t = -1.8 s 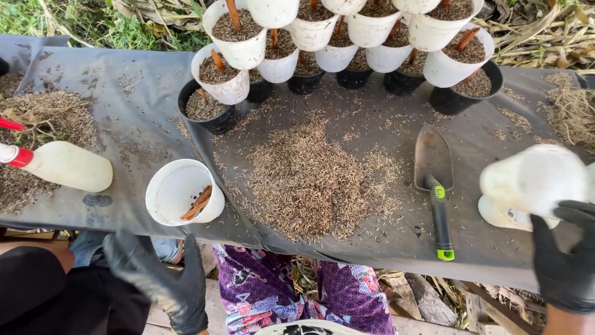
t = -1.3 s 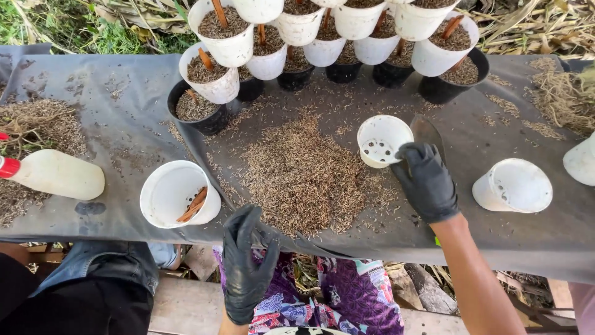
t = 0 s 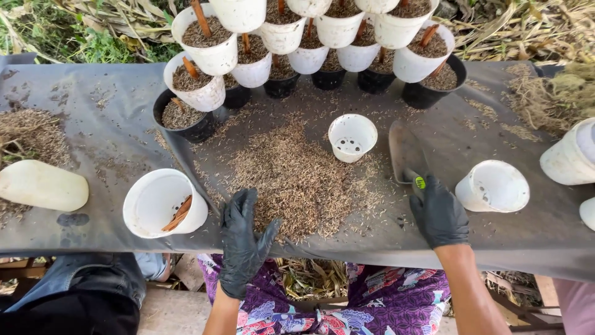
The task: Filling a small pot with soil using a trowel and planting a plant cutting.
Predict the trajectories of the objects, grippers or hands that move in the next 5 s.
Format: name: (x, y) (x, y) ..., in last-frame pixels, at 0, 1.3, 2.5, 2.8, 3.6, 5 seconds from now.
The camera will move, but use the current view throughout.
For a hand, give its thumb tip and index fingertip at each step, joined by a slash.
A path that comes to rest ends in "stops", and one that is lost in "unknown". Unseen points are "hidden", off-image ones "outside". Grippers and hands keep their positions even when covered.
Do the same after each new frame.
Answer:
small white plastic pot: (352, 138) (352, 138) (352, 138) (352, 138) (332, 150) (334, 159)
trowel with black and green handle: (417, 179) (355, 174) (365, 164) (376, 162) (430, 176) (469, 142)
left hand: (277, 216)/(255, 184) (313, 183)/(301, 158) (261, 181)/(268, 165) (270, 165)/(279, 149) (328, 170)/(322, 154) (325, 183)/(313, 157)
right hand: (415, 192)/(420, 179) (368, 202)/(370, 190) (367, 192)/(368, 185) (376, 191)/(378, 180) (425, 202)/(420, 181) (459, 177)/(464, 152)

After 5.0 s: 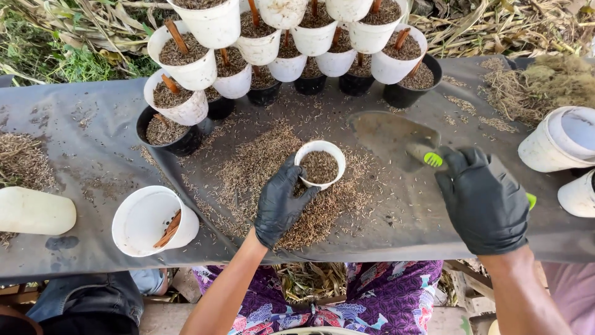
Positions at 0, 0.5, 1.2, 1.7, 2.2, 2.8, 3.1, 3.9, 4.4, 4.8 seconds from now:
small white plastic pot: (320, 165) (324, 128) (332, 134) (332, 134) (332, 134) (332, 134) (332, 134) (329, 151) stops
trowel with black and green handle: (426, 156) (410, 186) (381, 192) (330, 189) (348, 186) (358, 191) (366, 195) (377, 148) (350, 135) (406, 124)
left hand: (313, 188)/(299, 164) (324, 144)/(311, 139) (290, 139)/(292, 141) (299, 156)/(306, 152) (291, 155)/(295, 141) (301, 168)/(308, 158) (309, 154)/(309, 132) (325, 169)/(324, 146) (324, 172)/(323, 149) (315, 167)/(314, 145)
right hand: (440, 174)/(443, 149) (415, 206)/(423, 191) (393, 208)/(403, 214) (343, 211)/(345, 196) (361, 204)/(366, 188) (372, 206)/(375, 191) (379, 212)/(377, 195) (402, 137)/(423, 153) (403, 108)/(412, 106) (438, 119)/(454, 120)

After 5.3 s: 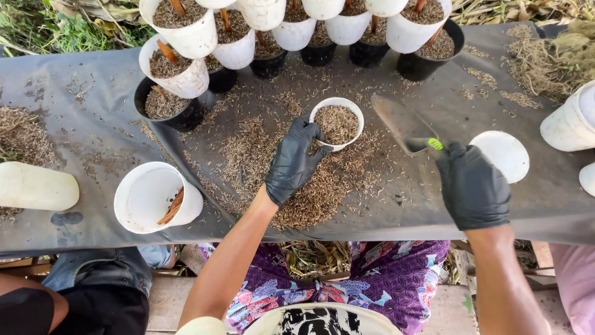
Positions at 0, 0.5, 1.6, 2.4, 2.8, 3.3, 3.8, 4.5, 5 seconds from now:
small white plastic pot: (337, 124) (340, 135) (337, 139) (337, 139) (337, 139) (340, 136) (343, 143) stops
trowel with black and green handle: (428, 141) (411, 156) (418, 157) stops
left hand: (320, 133)/(323, 120) (335, 157)/(328, 145) (270, 218)/(257, 192) (287, 204)/(272, 180) (284, 203)/(269, 179) (282, 205)/(266, 181) stops
right hand: (435, 152)/(450, 154) (419, 168)/(427, 158) (344, 130)/(338, 120) (338, 143)/(335, 133) (333, 132)/(327, 115) (335, 159)/(339, 103) (339, 164)/(340, 112) (339, 162)/(343, 114) (340, 165)/(351, 113)

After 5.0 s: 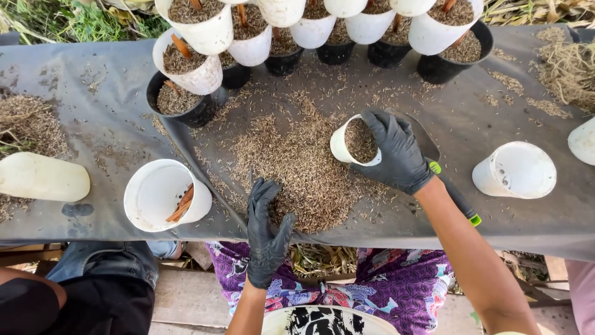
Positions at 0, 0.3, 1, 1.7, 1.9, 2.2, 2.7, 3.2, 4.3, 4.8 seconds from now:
left hand: (288, 210)/(277, 187) (290, 209)/(277, 185) (291, 215)/(267, 194) (298, 217)/(271, 201) (297, 217)/(272, 203) (313, 216)/(300, 183) (193, 209)/(188, 198) (209, 205)/(188, 212) (137, 200)/(146, 192) (133, 205)/(143, 178)
right hand: (351, 167)/(366, 114) (352, 166)/(363, 113) (355, 170)/(359, 111) (348, 180)/(352, 139) (355, 175)/(359, 134) (348, 178)/(353, 146) (369, 176)/(371, 157) (381, 201)/(380, 189) (386, 192)/(384, 186) (385, 193)/(384, 185)

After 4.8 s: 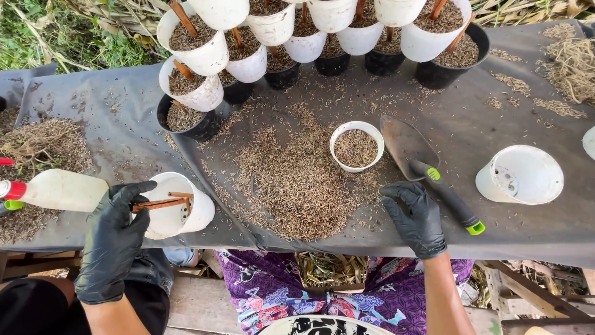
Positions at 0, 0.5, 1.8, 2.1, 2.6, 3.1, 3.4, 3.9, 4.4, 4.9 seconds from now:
orange-brown plant cutting: (160, 204) (209, 184) (334, 181) (381, 150) (367, 140) (362, 140) (361, 140) (358, 144) stops
left hand: (144, 212)/(153, 187) (193, 199)/(176, 161) (337, 177)/(333, 169) (343, 172)/(338, 151) (372, 172)/(352, 120) (369, 166)/(350, 116) (367, 166)/(351, 118) stops
right hand: (385, 198)/(384, 191) (384, 199)/(384, 190) (340, 191)/(343, 176) (368, 158)/(372, 141) (362, 140)/(366, 136) (356, 142)/(366, 137) (353, 144)/(365, 139) (350, 147)/(364, 142) (350, 151)/(360, 146) (351, 152)/(360, 146)

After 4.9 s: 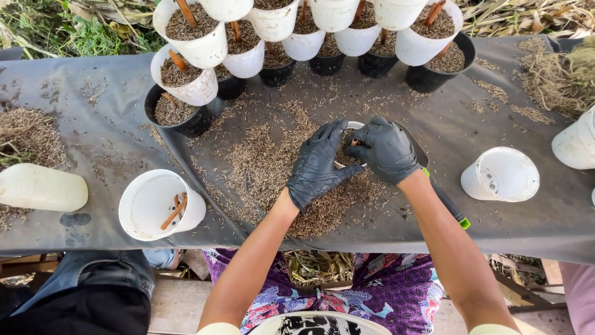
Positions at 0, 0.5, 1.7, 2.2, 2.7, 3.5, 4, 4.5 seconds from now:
left hand: (363, 168)/(348, 121) (365, 168)/(350, 120) (357, 180)/(350, 156) (352, 166)/(345, 150) (354, 187)/(358, 169) (352, 178)/(344, 148) (352, 176)/(344, 153) (361, 187)/(350, 165)
right hand: (346, 151)/(354, 146) (346, 152)/(355, 147) (362, 168)/(368, 154) (361, 168)/(366, 156) (362, 174)/(361, 163) (363, 163)/(368, 144) (366, 167)/(360, 147) (362, 177)/(360, 162)

